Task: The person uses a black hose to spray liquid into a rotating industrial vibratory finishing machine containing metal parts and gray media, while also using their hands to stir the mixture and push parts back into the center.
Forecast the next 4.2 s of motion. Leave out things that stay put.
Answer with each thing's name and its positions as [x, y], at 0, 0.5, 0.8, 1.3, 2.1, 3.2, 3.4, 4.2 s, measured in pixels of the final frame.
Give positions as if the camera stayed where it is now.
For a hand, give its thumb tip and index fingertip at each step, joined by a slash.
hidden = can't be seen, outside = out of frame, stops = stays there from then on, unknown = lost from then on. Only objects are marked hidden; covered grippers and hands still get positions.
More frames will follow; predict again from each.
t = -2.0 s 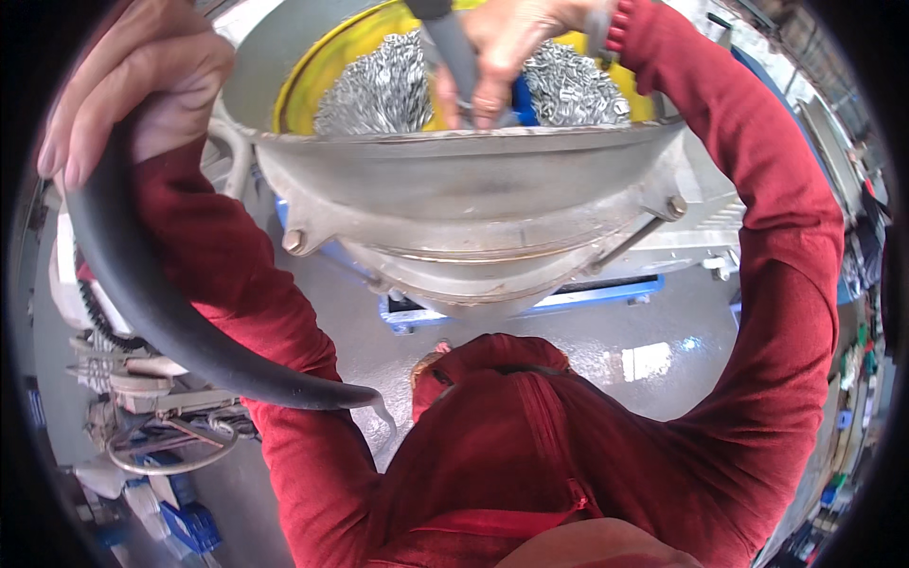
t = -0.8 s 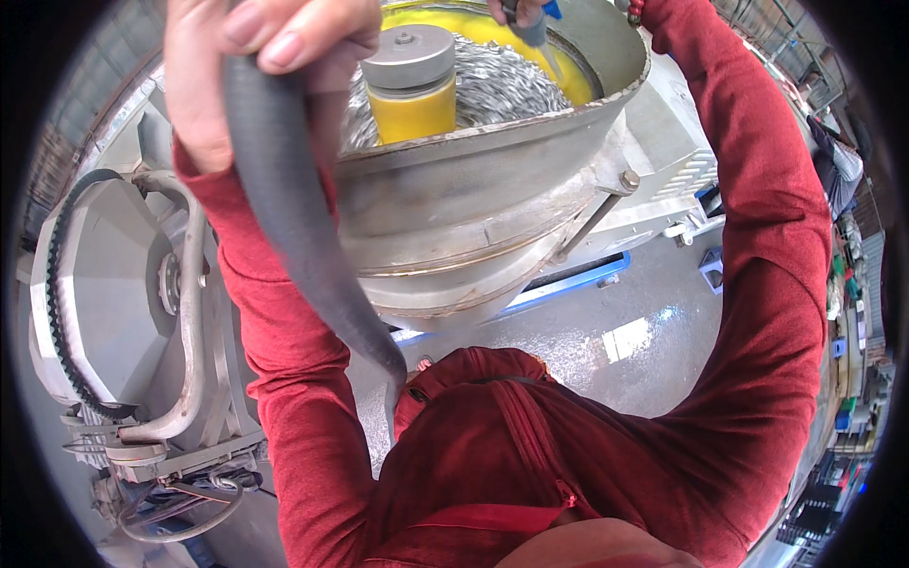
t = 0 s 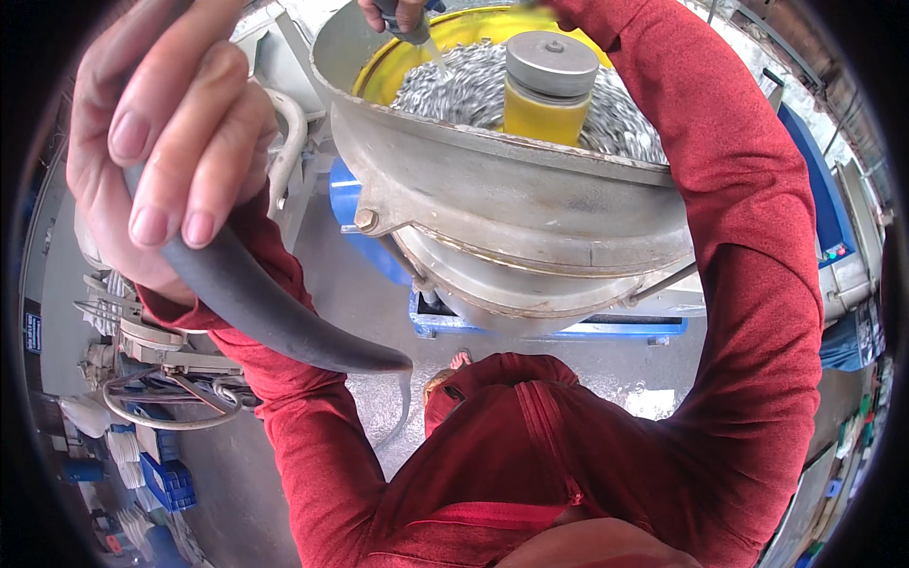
black hose with blue-handled nozzle: [216, 273] [313, 133] [400, 108] [297, 173] [245, 229] [304, 270] [322, 391] [566, 75]
left hand: [130, 29]/[156, 33] outside outside outside outside/[224, 27] unknown
right hand: [420, 22]/[398, 14] outside [679, 40]/[659, 23] [617, 71]/[582, 57] outside [618, 114]/[584, 95] [560, 41]/[503, 22] [574, 85]/[573, 101]

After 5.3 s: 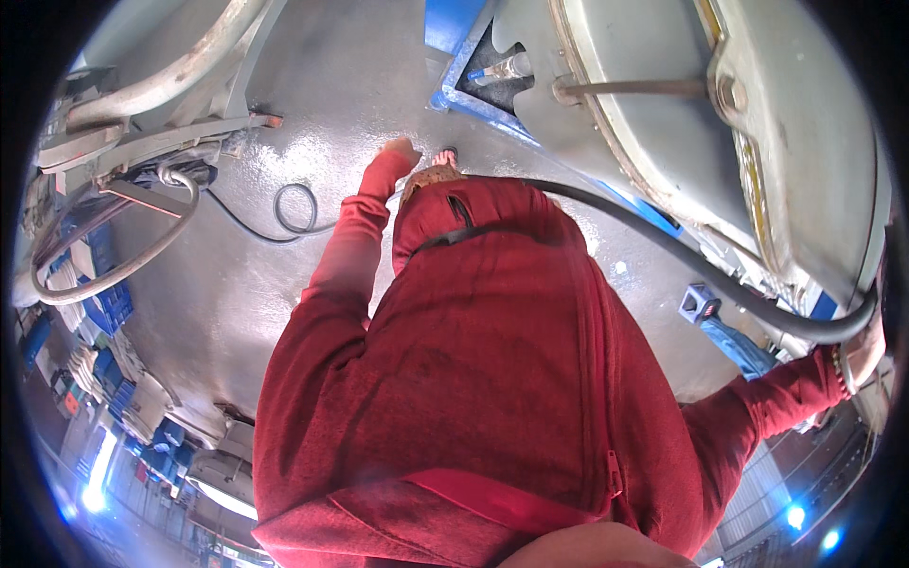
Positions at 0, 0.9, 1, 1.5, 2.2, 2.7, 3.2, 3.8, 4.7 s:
black hose with blue-handled nozzle: [795, 324] [769, 342] [769, 349] [843, 352] [828, 342] [802, 235] [816, 174] hidden hidden
left hand: [420, 150]/[405, 150] [460, 94]/[461, 104] [462, 88]/[461, 100] [465, 67]/[463, 76] [492, 22]/[489, 29] [661, 45]/[657, 47] [800, 199]/[821, 127] unknown

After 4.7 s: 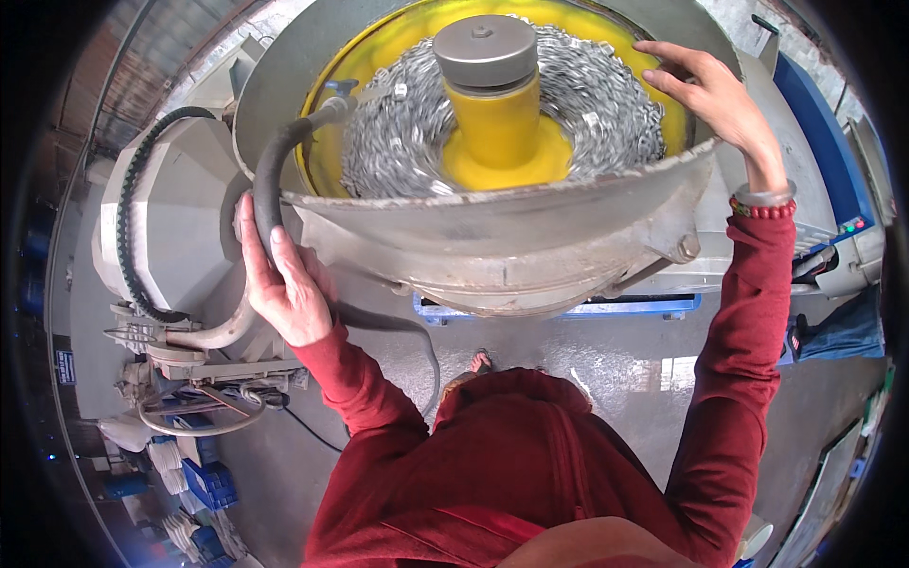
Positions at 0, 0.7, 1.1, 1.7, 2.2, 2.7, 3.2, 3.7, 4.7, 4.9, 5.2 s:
black hose with blue-handled nozzle: [267, 185] [269, 180] [260, 148] [272, 127] [273, 125] [262, 144] [275, 137] [271, 136] [266, 170] [268, 169] [259, 165]
left hand: [273, 235]/[246, 206] [279, 224]/[256, 201] [252, 166]/[237, 168] [254, 148]/[255, 157] [246, 169]/[249, 143] [269, 153]/[251, 162] [269, 149]/[249, 161] [263, 156]/[248, 163] [277, 177]/[276, 188] [278, 177]/[279, 189] [263, 181]/[259, 190]
right hand: [645, 76]/[639, 49] [617, 96]/[618, 66] [591, 94]/[591, 73] [606, 61]/[603, 52] [594, 39]/[590, 23] [641, 48]/[636, 35] [641, 58]/[635, 53] [623, 61]/[621, 60] [642, 107]/[632, 89] [642, 109]/[632, 91] [627, 82]/[620, 56]

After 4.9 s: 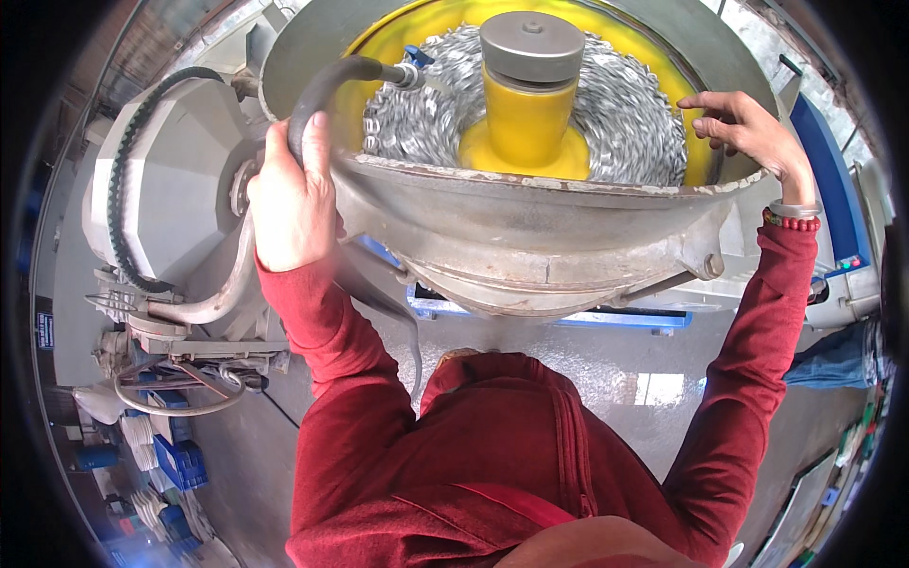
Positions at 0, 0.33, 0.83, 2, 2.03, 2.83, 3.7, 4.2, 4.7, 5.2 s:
black hose with blue-handled nozzle: [308, 105] [297, 99] [321, 100] [306, 105] [305, 106] [305, 103] [327, 90] [324, 97] [334, 93] hidden
left hand: [322, 114]/[313, 132] [302, 115]/[288, 131] [331, 121]/[321, 132] [304, 131]/[308, 140] [303, 131]/[307, 140] [301, 129]/[308, 140] [289, 141]/[252, 114] [295, 147]/[287, 124] [296, 149]/[296, 137] [395, 150]/[396, 98]
right hand: [695, 125]/[683, 106] [688, 97]/[679, 72] [772, 60]/[750, 46] [767, 67]/[755, 34] [764, 65]/[754, 33] [761, 73]/[763, 41] [683, 30]/[690, 19] [670, 34]/[683, 22] [649, 38]/[663, 25] [635, 27]/[641, 25]

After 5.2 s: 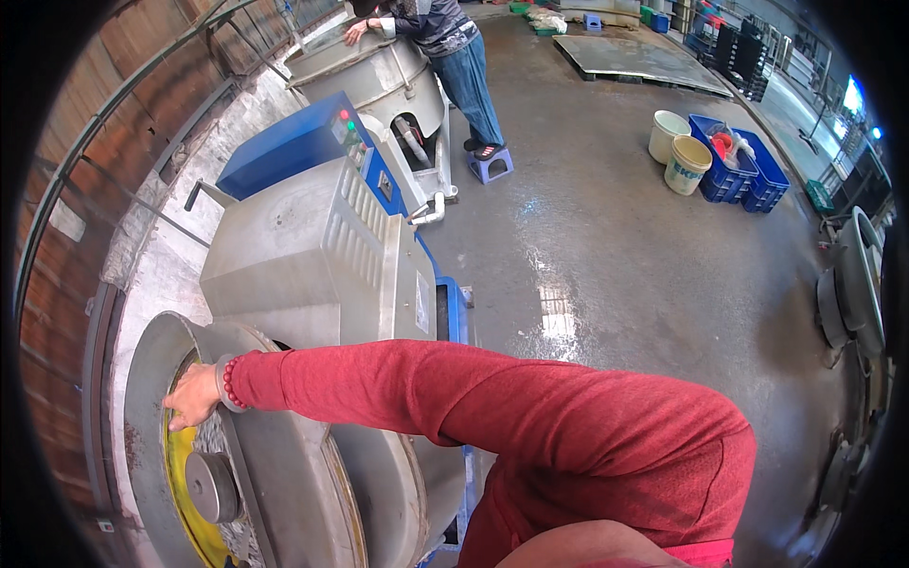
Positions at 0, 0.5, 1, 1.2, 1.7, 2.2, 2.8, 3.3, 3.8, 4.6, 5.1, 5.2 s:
left hand: outside [246, 551]/[224, 534] [232, 516]/[214, 496] [226, 524]/[209, 505] outside outside outside outside outside outside stops
right hand: [176, 431]/[176, 405] [172, 427]/[179, 408] [169, 425]/[178, 410] [169, 433]/[177, 417] [199, 409]/[183, 389] [207, 421]/[196, 405] [190, 421]/[158, 383] [176, 380]/[155, 350] [159, 388]/[171, 387] [173, 397]/[154, 372] [157, 381]/[168, 391] [154, 382]/[166, 390]

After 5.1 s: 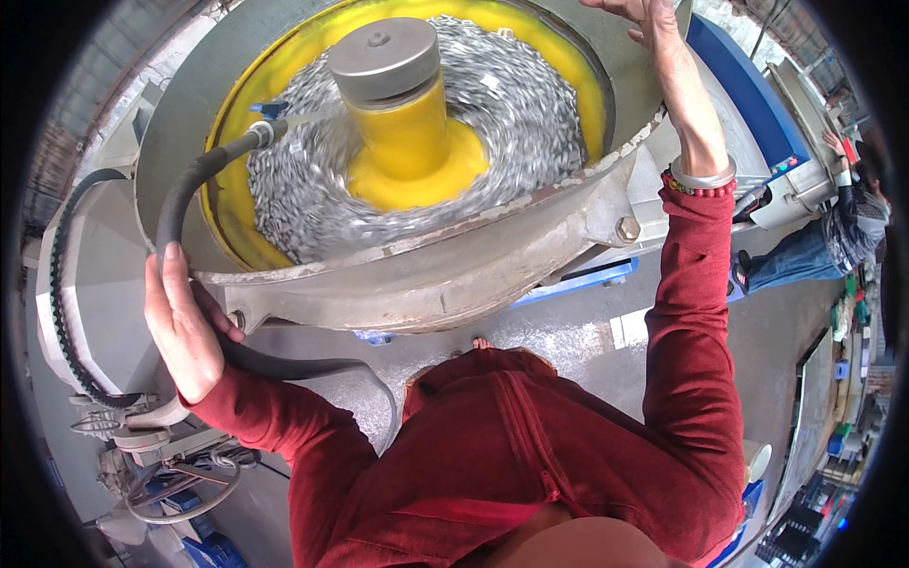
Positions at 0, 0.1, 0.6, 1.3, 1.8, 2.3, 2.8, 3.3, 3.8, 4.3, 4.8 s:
black hose with blue-handled nozzle: [172, 216] [169, 217] [171, 213] [172, 217] [172, 214] [171, 213] [170, 214] [180, 196] [180, 201] [160, 195] [172, 181]
left hand: [166, 242]/[190, 258] [164, 243]/[190, 261] [161, 243]/[190, 261] [168, 238]/[191, 263] [166, 237]/[191, 258] [168, 235]/[193, 258] [166, 237]/[192, 257] [161, 240]/[181, 246] [168, 235]/[175, 232] [159, 211]/[182, 233] [173, 196]/[192, 225]
right hand: outside outside outside [662, 2]/outside [622, 2]/outside [612, 2]/outside [607, 23]/outside [561, 20]/outside [581, 26]/outside [602, 52]/outside [604, 52]/outside

